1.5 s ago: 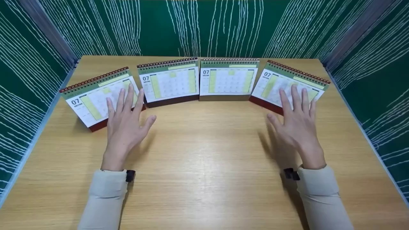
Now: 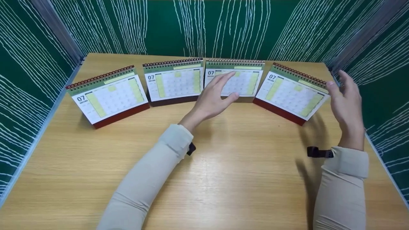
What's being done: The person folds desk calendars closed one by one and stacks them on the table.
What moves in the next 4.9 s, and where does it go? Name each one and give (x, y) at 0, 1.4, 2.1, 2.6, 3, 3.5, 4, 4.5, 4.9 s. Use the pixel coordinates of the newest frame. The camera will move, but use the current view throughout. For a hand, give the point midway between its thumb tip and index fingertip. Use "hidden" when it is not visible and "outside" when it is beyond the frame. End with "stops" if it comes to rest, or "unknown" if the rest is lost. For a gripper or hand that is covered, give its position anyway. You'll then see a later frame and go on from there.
left hand: (245, 81) (270, 88) (273, 87) stops
right hand: (344, 73) (346, 81) (336, 86) (332, 88) (333, 86) (334, 83) (336, 82) (339, 78) (342, 74)

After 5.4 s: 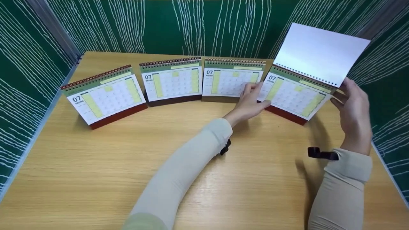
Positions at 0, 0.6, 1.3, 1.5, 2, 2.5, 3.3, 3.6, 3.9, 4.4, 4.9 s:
left hand: (275, 90) (274, 88) (272, 84) (271, 83) (269, 83) (269, 86) (270, 84) (271, 84) (271, 85) (272, 86) (274, 89)

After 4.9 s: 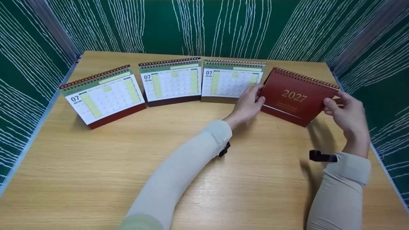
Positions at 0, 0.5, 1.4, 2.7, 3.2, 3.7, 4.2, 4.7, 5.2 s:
red 2027 desk calendar: (296, 98) (297, 100) (294, 104) (229, 111) (222, 114) (219, 116) (218, 118) stops
left hand: (273, 90) (273, 87) (271, 88) (206, 97) (199, 100) stops
right hand: (334, 92) (336, 93) (335, 91) (268, 93) (259, 96) (256, 96) (254, 98) (252, 97) (250, 100)

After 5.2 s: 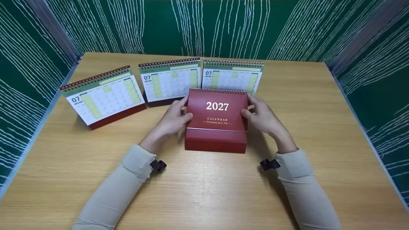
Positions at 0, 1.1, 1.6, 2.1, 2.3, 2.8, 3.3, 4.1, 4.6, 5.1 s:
left hand: (198, 102) (200, 107) (201, 110) (201, 111) (201, 111) (200, 111) (201, 110) (201, 99) (210, 101) (213, 105)
right hand: (249, 99) (247, 105) (248, 107) (248, 109) (248, 110) (247, 111) (247, 111) (244, 104) (237, 102) (231, 106)

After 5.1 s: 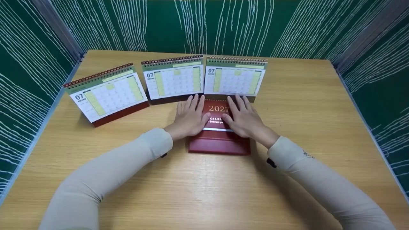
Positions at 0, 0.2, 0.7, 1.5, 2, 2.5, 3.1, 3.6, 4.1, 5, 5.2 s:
left hand: (215, 103) (216, 105) (216, 108) stops

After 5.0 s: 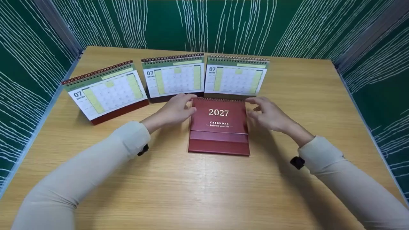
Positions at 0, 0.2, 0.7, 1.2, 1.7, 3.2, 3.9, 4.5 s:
left hand: (205, 101) (201, 102) (196, 107) (196, 109) (198, 110) (203, 113) (205, 109) (205, 102)
right hand: (255, 105) (259, 106) (262, 110) (260, 112) (259, 113) (253, 115) (255, 109) (257, 103)

